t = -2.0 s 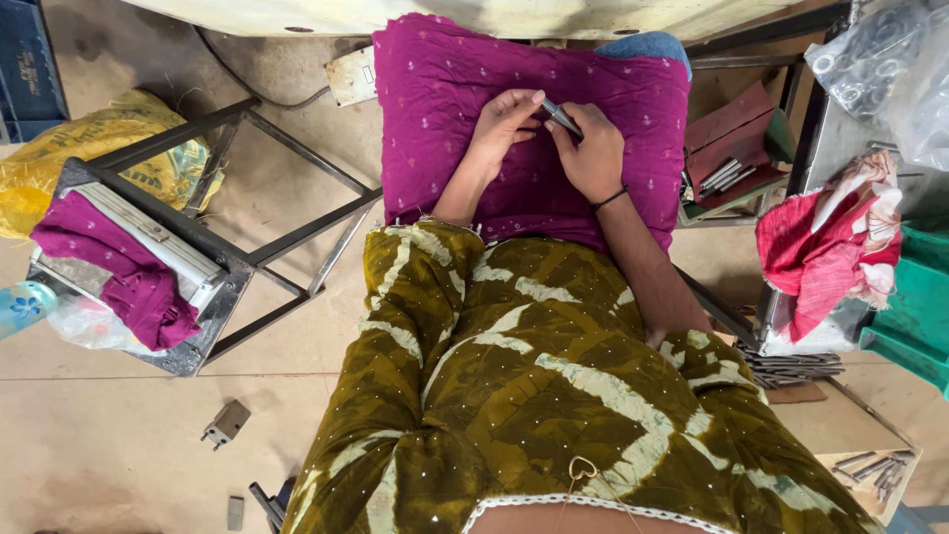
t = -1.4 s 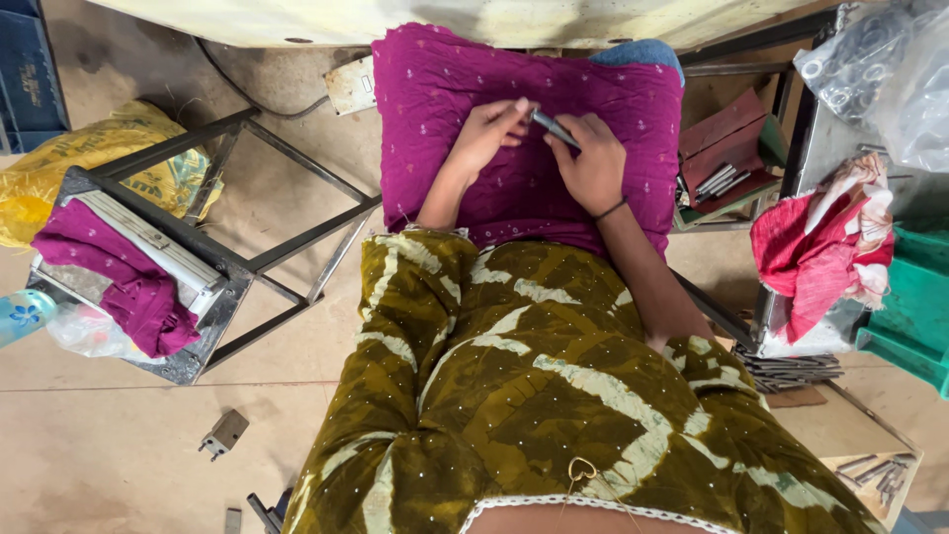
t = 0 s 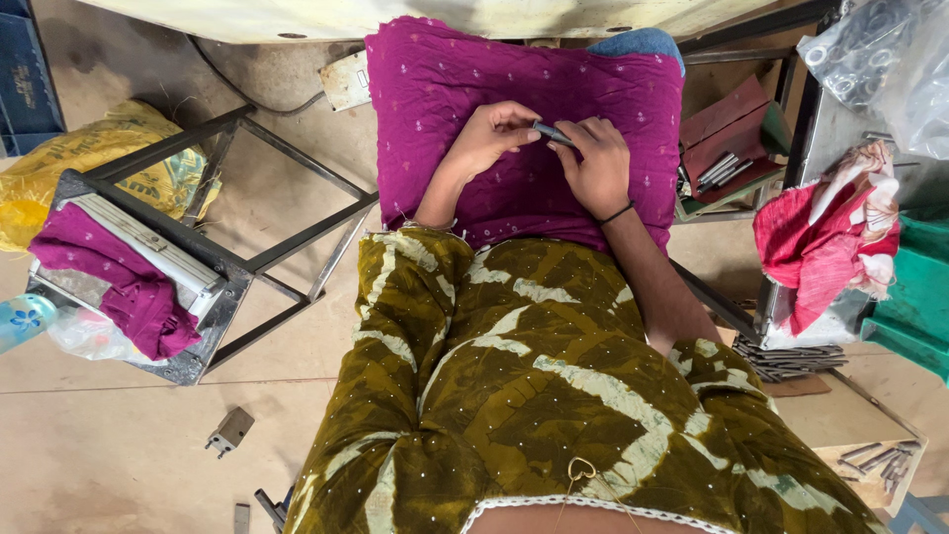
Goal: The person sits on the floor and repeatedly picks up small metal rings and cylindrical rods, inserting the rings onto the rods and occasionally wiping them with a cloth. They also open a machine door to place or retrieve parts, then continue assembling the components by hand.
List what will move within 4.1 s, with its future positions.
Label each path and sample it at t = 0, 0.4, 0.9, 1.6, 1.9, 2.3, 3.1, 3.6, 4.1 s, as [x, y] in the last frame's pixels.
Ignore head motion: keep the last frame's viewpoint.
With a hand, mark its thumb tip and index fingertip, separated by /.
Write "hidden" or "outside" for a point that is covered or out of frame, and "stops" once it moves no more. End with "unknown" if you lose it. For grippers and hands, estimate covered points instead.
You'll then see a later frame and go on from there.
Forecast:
short steel rod: [555, 133] [556, 134] [554, 135] [553, 139] [553, 142] [552, 144] [548, 140] [520, 174] [413, 253]
left hand: [538, 135]/[539, 123] [538, 129]/[538, 125] [537, 135]/[540, 119] [537, 137]/[537, 126] [535, 139]/[538, 129] [532, 143]/[535, 133] [522, 111]/[522, 116] [498, 139]/[507, 131] [373, 248]/[398, 232]
right hand: [552, 143]/[560, 126] [551, 143]/[559, 126] [550, 145]/[558, 128] [548, 149]/[557, 132] [547, 152]/[556, 135] [546, 153]/[554, 137] [541, 150]/[550, 135] [511, 182]/[515, 161] [405, 266]/[391, 244]

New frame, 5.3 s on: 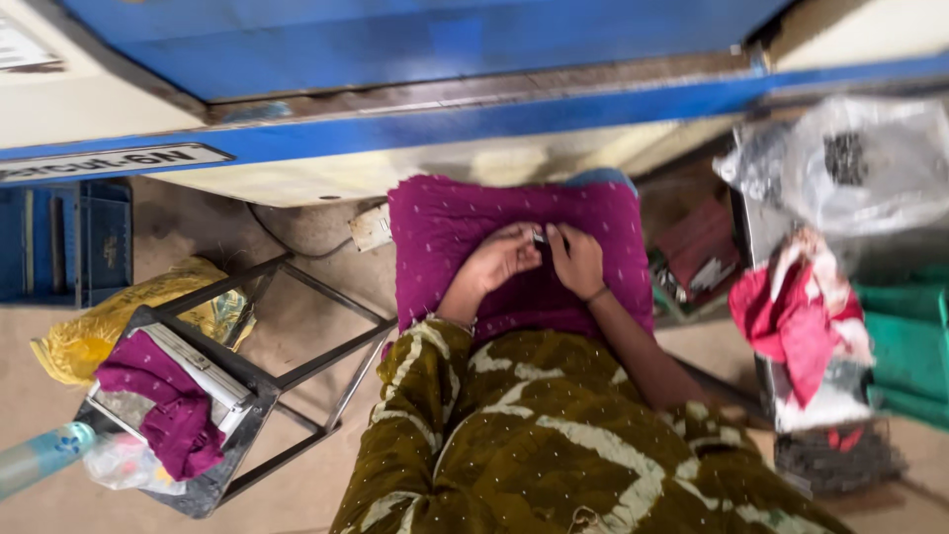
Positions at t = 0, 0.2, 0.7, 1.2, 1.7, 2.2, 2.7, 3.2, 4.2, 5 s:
left hand: [528, 235]/[539, 233] [525, 234]/[536, 231] [530, 230]/[541, 223] [519, 216]/[529, 206] [528, 227]/[534, 215] [530, 233]/[535, 219] [530, 232]/[533, 221] [530, 231]/[533, 222] [528, 238]/[527, 241] [528, 244]/[531, 233]
right hand: [552, 228]/[555, 241] [551, 226]/[556, 239] [557, 222]/[559, 237] [551, 230]/[557, 228] [548, 233]/[554, 229] [547, 235]/[554, 230] [547, 237]/[552, 231] [542, 240]/[551, 230] stops

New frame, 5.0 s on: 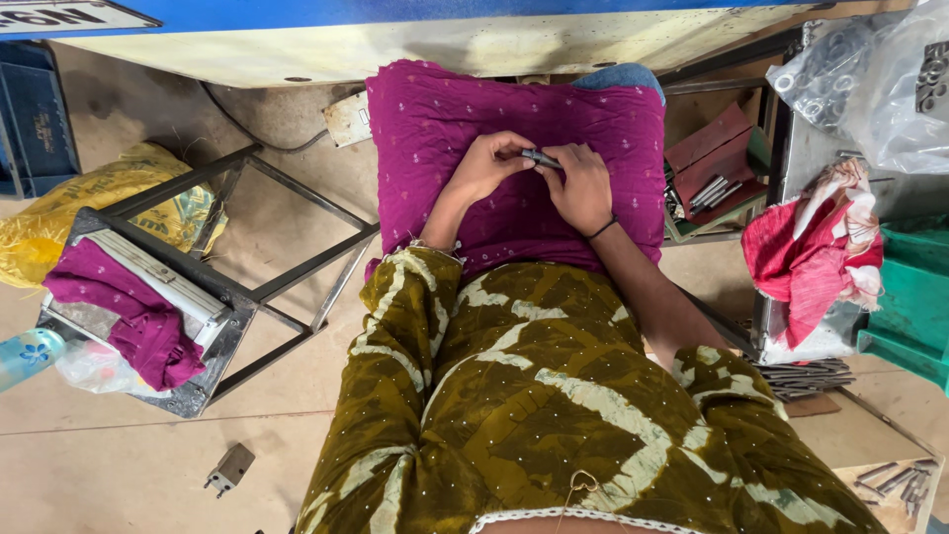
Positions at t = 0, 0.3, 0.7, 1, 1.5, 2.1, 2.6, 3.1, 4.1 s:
short steel rod: [546, 160] [545, 160] [552, 157] [553, 160] [551, 160] [538, 169] [669, 212] [747, 262] [720, 286]
small steel ring: [534, 154] [534, 155] [536, 149] [535, 154] [531, 156] [514, 166] [603, 198] [701, 234] [708, 277]
left hand: [530, 163]/[534, 150] [531, 164]/[535, 152] [525, 141]/[538, 146] [527, 146]/[542, 151] [526, 151]/[533, 151] [513, 160]/[519, 160] [630, 191]/[638, 192] [699, 229]/[706, 230] [704, 274]/[706, 276]
right hand: [539, 167]/[546, 155] [539, 168]/[546, 157] [544, 165]/[554, 150] [554, 169]/[558, 152] [554, 169]/[556, 155] [548, 174]/[554, 165] [655, 211]/[670, 213] [729, 262]/[743, 268] [717, 291]/[697, 290]

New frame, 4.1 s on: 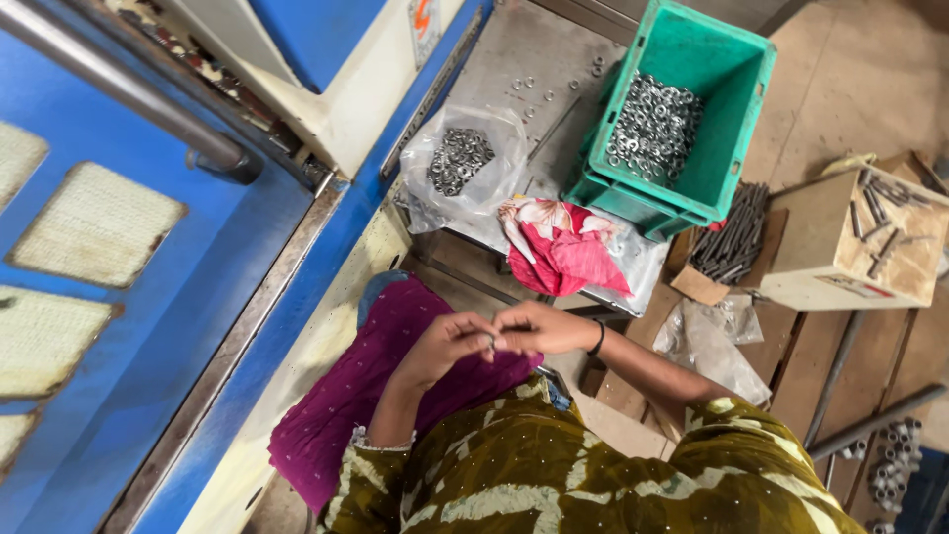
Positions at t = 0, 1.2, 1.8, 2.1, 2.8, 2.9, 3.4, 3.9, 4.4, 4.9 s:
short steel rod: [501, 337] [668, 159] [454, 271] [445, 288] [434, 297] [430, 298] [406, 302] [355, 362] [368, 399] [389, 416]
small steel ring: hidden hidden hidden hidden hidden hidden [435, 256] [367, 332] [379, 365] [388, 388]
left hand: [487, 341]/[494, 337] [516, 259]/[513, 265] [449, 245]/[464, 249] [438, 248]/[446, 277] [428, 258]/[448, 274] [427, 259]/[447, 274] [423, 277]/[428, 255] [365, 346]/[348, 331] [369, 392]/[362, 379] [367, 392]/[383, 394]
right hand: [498, 345]/[499, 351] [650, 170]/[669, 143] [493, 203]/[489, 203] [486, 156]/[478, 155] [485, 159]/[481, 155] [480, 156]/[480, 152] [441, 264]/[435, 247] [384, 324]/[370, 316] [382, 363]/[374, 365] [387, 373]/[380, 371]

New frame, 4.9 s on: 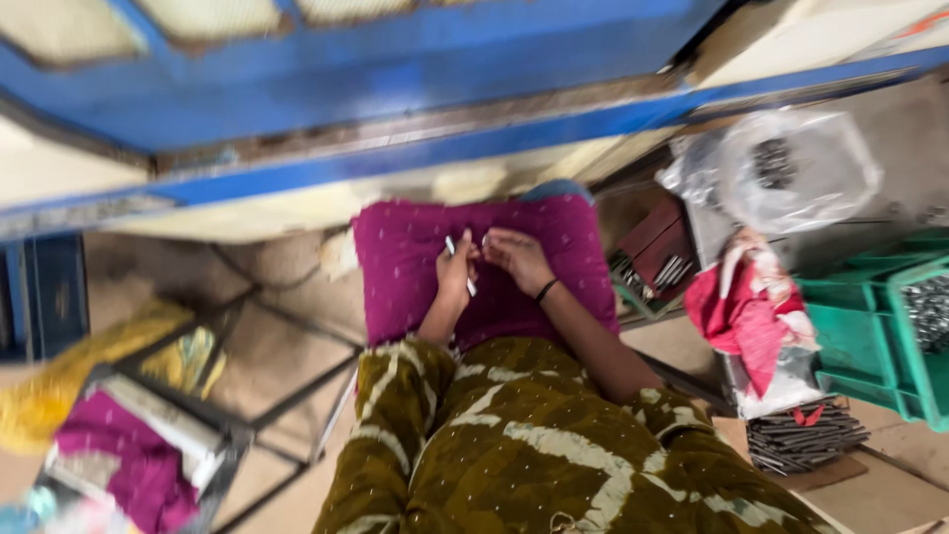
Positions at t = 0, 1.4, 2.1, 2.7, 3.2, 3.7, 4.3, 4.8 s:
left hand: [467, 234]/[472, 248] [474, 234]/[479, 235] [474, 236]/[477, 239] [463, 237]/[467, 237] [460, 234]/[469, 239] [460, 231]/[468, 247] [470, 242]/[470, 245] [478, 249]/[476, 249]

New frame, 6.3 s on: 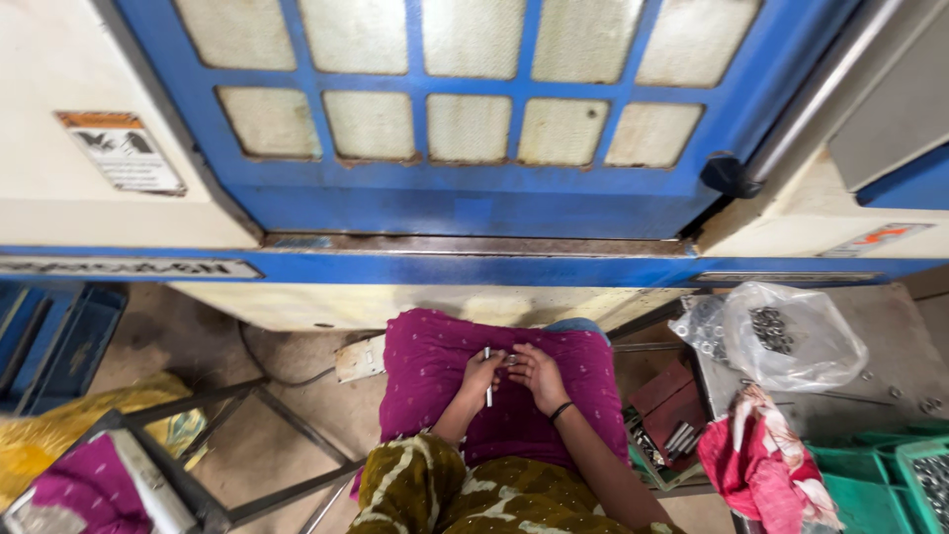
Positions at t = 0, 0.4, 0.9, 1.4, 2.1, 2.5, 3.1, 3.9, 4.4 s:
short steel rod: [488, 377] [487, 375] [483, 365] [483, 369] [479, 367] [500, 357] [729, 215] [721, 181] [508, 184]
small steel ring: [512, 357] [512, 358] [508, 350] [509, 351] [508, 347] [544, 340] [727, 314] [722, 279] [590, 247]
blue sliding machine door with window panes: [467, 128] [467, 128] [467, 128] [467, 128] [467, 128] [467, 128] [467, 128] [440, 120] [220, 109]
left hand: [504, 351]/[504, 354] [499, 346]/[503, 356] [499, 342]/[496, 349] [495, 344]/[498, 350] [491, 337]/[493, 351] [517, 333]/[520, 342] [768, 163]/[782, 150] [771, 131]/[754, 161] [517, 125]/[526, 164]
right hand: [529, 344]/[513, 346] [530, 346]/[514, 347] [528, 341]/[513, 339] [527, 340]/[512, 339] [528, 336]/[512, 335] [572, 333]/[548, 331] [770, 327]/[744, 310] [778, 300]/[740, 273] [633, 234]/[596, 229]

